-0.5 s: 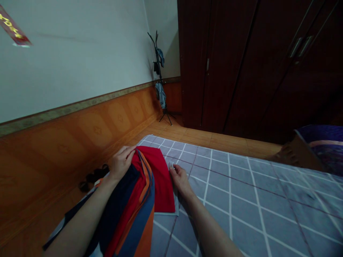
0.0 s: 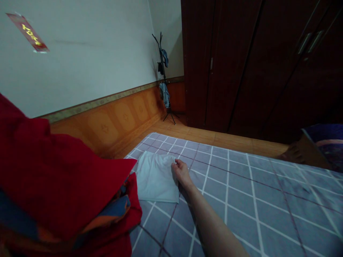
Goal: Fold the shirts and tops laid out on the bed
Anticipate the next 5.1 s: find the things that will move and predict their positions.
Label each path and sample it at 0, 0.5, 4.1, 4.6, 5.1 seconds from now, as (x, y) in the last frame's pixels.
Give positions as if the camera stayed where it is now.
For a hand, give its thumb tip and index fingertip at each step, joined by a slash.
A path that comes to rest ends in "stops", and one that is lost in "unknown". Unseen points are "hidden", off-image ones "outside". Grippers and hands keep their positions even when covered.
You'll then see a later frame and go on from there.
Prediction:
pale blue T-shirt with black logo: (155, 177) (152, 168) hidden (139, 165) (137, 178)
orange and blue striped shirt: (132, 196) (114, 195) hidden (151, 180) (156, 186)
red shirt: (148, 171) (128, 168) hidden (126, 215) (109, 235)
bunch of navy and red tops: (104, 207) (80, 221) hidden (107, 185) (108, 183)

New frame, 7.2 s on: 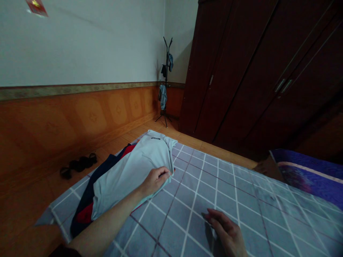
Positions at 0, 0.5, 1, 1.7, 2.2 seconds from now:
pale blue T-shirt with black logo: (134, 171) (144, 183) (156, 197) (151, 193) (164, 216)
right hand: (210, 217)/(208, 212) (203, 226)/(198, 216) (201, 256)/(193, 248) (195, 194)/(190, 188) (216, 237)/(209, 225)

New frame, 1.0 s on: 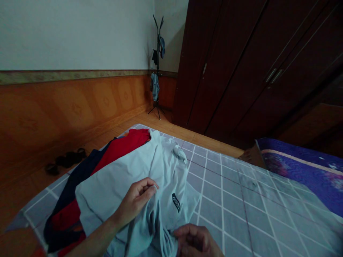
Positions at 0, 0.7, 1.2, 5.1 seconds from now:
pale blue T-shirt with black logo: (140, 191) (138, 187) (151, 209) (238, 204)
left hand: (156, 186)/(156, 192) (160, 220)/(171, 216) (167, 250)/(167, 255) (155, 146)/(150, 150)
right hand: (182, 248)/(176, 239) (183, 185)/(178, 180) (199, 225)/(194, 214) unknown

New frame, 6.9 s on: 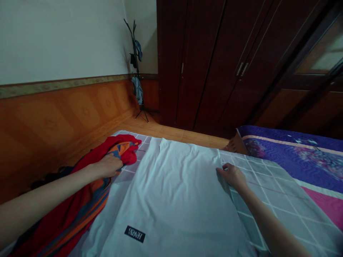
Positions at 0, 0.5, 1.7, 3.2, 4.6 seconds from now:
pale blue T-shirt with black logo: (174, 200) (174, 200) (177, 190) (176, 199) (176, 199)
orange and blue striped shirt: (105, 176) (112, 163) stops
red shirt: (96, 163) (105, 156) stops
right hand: (219, 168)/(223, 170) (215, 155)/(220, 153) (220, 150)/(221, 152) (205, 154)/(208, 147) (202, 159)/(205, 151)

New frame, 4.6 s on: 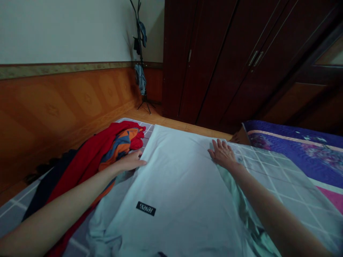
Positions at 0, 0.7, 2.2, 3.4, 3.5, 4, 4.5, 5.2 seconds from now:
pale blue T-shirt with black logo: (177, 193) (178, 197) (169, 203) (168, 198) (167, 199) (172, 195) (178, 192) (177, 191)
left hand: (148, 164)/(146, 161) (113, 176)/(112, 172) outside outside outside outside (252, 228)/(240, 221) (254, 221)/(262, 223)
right hand: (209, 149)/(212, 142) outside outside outside outside outside outside outside

